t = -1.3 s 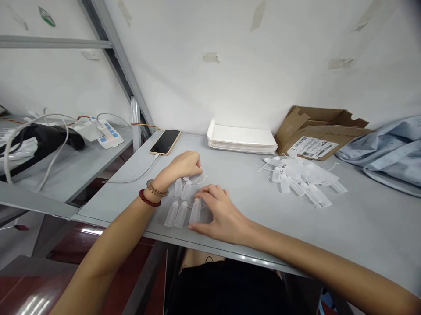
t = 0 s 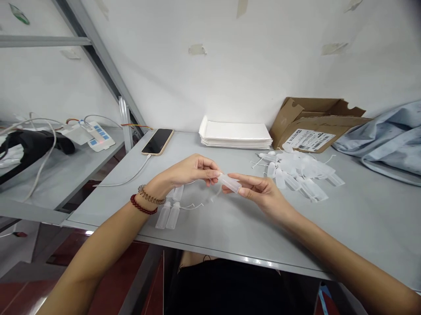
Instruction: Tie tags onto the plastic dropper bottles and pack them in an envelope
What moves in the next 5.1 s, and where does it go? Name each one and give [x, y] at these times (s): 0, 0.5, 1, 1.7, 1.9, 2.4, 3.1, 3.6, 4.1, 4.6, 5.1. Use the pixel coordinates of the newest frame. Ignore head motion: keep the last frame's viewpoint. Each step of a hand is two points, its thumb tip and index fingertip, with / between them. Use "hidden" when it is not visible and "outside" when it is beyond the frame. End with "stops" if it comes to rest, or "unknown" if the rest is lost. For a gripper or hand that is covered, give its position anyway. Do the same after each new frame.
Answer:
translucent dropper bottle with string: [231, 184] [229, 188] [228, 185] [229, 189] [234, 189] [233, 187] [253, 170] hidden hidden hidden hidden
small white bottle cap: [220, 176] [221, 183] [222, 179] [222, 187] [225, 186] [227, 185] [244, 165] hidden hidden hidden hidden
left hand: [223, 175]/[223, 181] [224, 180]/[222, 185] [227, 176]/[219, 186] [229, 188]/[212, 197] [228, 191]/[222, 192] [229, 188]/[216, 197] [228, 178]/[224, 173] [210, 161]/[208, 164] [177, 168]/[177, 171] [179, 168]/[180, 168] [181, 167]/[182, 167]
right hand: [237, 189]/[226, 175] [228, 191]/[228, 196] [231, 188]/[224, 192] [231, 192]/[228, 196] [235, 185]/[240, 201] [233, 189]/[227, 190] [255, 171]/[252, 173] [287, 159]/[288, 151] [225, 187]/[222, 186] [184, 183]/[185, 187] [173, 195]/[181, 182]

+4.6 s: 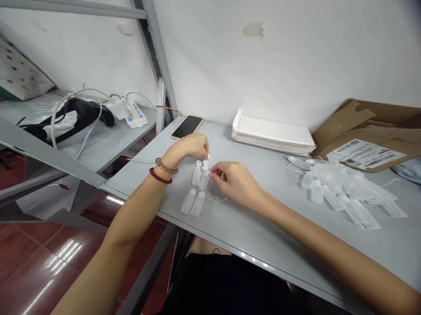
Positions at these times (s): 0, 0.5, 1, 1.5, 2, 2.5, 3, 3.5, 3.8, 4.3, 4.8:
translucent dropper bottle with string: [204, 181] [205, 179] [204, 179] [205, 179] [234, 178] [249, 182] [250, 182] [248, 182] [250, 181] [254, 194] [251, 192]
small white bottle cap: [209, 157] [211, 156] [212, 155] [219, 157] [227, 159] [240, 176] [244, 180] [247, 177] [249, 176] [251, 180] [251, 180]
left hand: [207, 159]/[206, 158] [209, 157]/[208, 158] [209, 157]/[208, 158] [211, 153]/[208, 154] [225, 162]/[224, 162] [238, 180]/[237, 179] [245, 185]/[241, 186] [245, 182]/[241, 186] [250, 182]/[244, 185] [251, 184]/[256, 184] [252, 180]/[256, 180]
right hand: [213, 174]/[212, 178] [199, 184]/[207, 173] [196, 188]/[207, 173] [198, 188]/[209, 176] [230, 190]/[233, 172] [243, 188]/[238, 177] [251, 182]/[247, 166] [255, 186]/[241, 175] [251, 184]/[245, 169] [247, 184]/[256, 171] [249, 186]/[256, 172]

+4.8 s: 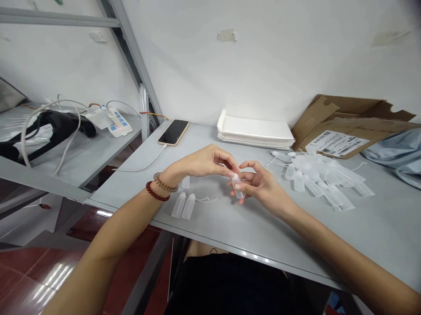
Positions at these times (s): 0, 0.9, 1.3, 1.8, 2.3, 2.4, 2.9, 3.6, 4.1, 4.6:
translucent dropper bottle with string: [238, 188] [240, 179] [240, 177] [241, 180] hidden hidden hidden [300, 181] stops
translucent dropper bottle with string: [188, 207] [188, 207] [188, 207] [188, 207] [188, 207] [188, 207] [188, 207] [189, 208] [231, 192] [255, 178]
small white bottle cap: [195, 163] [195, 163] [195, 163] [195, 163] [195, 163] [195, 163] [197, 163] [204, 158] [219, 168] [240, 174]
left hand: [237, 177]/[241, 176] [239, 175]/[227, 182] [245, 172]/[225, 183] [244, 176]/[232, 186] [222, 153]/[218, 160] [210, 157]/[207, 161] [195, 163]/[199, 163] [202, 161]/[202, 161] [219, 173]/[218, 172] [241, 177]/[240, 178]
right hand: [234, 184]/[241, 169] [237, 180]/[247, 180] [242, 180]/[246, 188] [240, 178]/[253, 183] [261, 171]/[263, 175] [270, 169]/[271, 174] [249, 176]/[254, 181] [179, 224]/[190, 201] [227, 202]/[225, 176] [255, 173]/[245, 174]

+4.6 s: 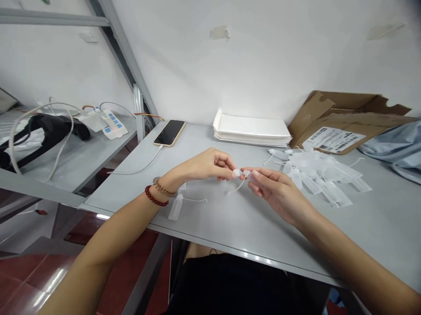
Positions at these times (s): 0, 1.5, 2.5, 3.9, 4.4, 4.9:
translucent dropper bottle with string: [252, 177] [257, 186] [255, 182] [281, 170] stops
translucent dropper bottle with string: [176, 207] [176, 207] [176, 207] [176, 207] [176, 207] [185, 203]
small white bottle cap: [237, 173] [248, 181] [250, 181] hidden hidden hidden
small white bottle cap: [190, 171] [190, 171] [190, 171] [190, 171] [191, 168] [203, 165]
left hand: [237, 177]/[237, 177] [252, 183]/[242, 189] [253, 183]/[242, 183] [192, 167]/[194, 163] [193, 170]/[195, 168] [201, 157]/[203, 156]
right hand: [251, 172]/[241, 174] [249, 170]/[257, 185] [251, 180]/[254, 180] [279, 163]/[289, 157] [204, 206]/[206, 199] [173, 227]/[179, 210]

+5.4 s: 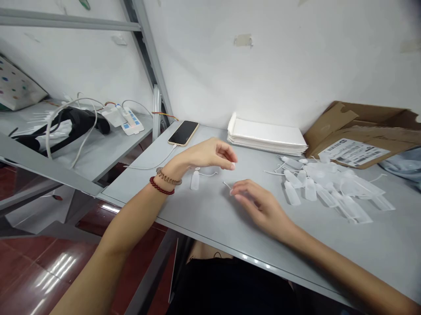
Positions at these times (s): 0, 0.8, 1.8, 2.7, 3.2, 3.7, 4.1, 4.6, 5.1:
translucent dropper bottle with string: [239, 192] [264, 185] [265, 191] [262, 184] [263, 186] [270, 185] [299, 169] [295, 167] hidden
small white bottle cap: [234, 164] [259, 179] [258, 183] [258, 181] [260, 181] [264, 178] [291, 163] hidden hidden
left hand: [236, 170]/[236, 164] [260, 184]/[256, 177] [256, 187]/[257, 185] [259, 182]/[244, 189] [262, 177]/[243, 189] [261, 181]/[258, 182] [246, 162]/[246, 156] [205, 162]/[200, 163] [197, 164]/[197, 163]
right hand: [239, 196]/[230, 196] [262, 179]/[257, 181] [258, 181]/[260, 191] [259, 178]/[257, 188] [256, 186]/[259, 183] [265, 175]/[272, 187] [291, 164]/[297, 167] [284, 168]/[292, 170] [185, 177]/[197, 170]

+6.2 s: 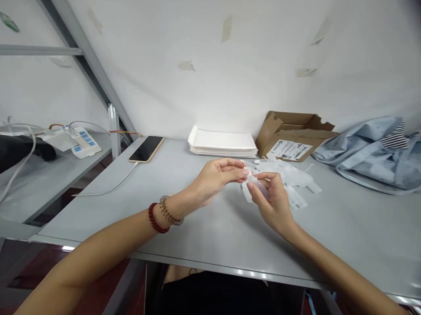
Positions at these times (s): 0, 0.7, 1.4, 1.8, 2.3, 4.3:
translucent dropper bottle with string: [258, 186] [256, 196] [256, 197] [254, 196] [255, 199] hidden
small white bottle cap: [247, 171] [247, 189] [247, 192] [247, 192] [246, 195] hidden
left hand: [249, 172]/[247, 168] [248, 193]/[251, 179] [249, 197]/[250, 193] [250, 190]/[242, 197] [248, 200]/[250, 197] [233, 210]/[235, 215]
right hand: [249, 186]/[255, 182] [254, 180]/[249, 197] [251, 181]/[253, 196] stops

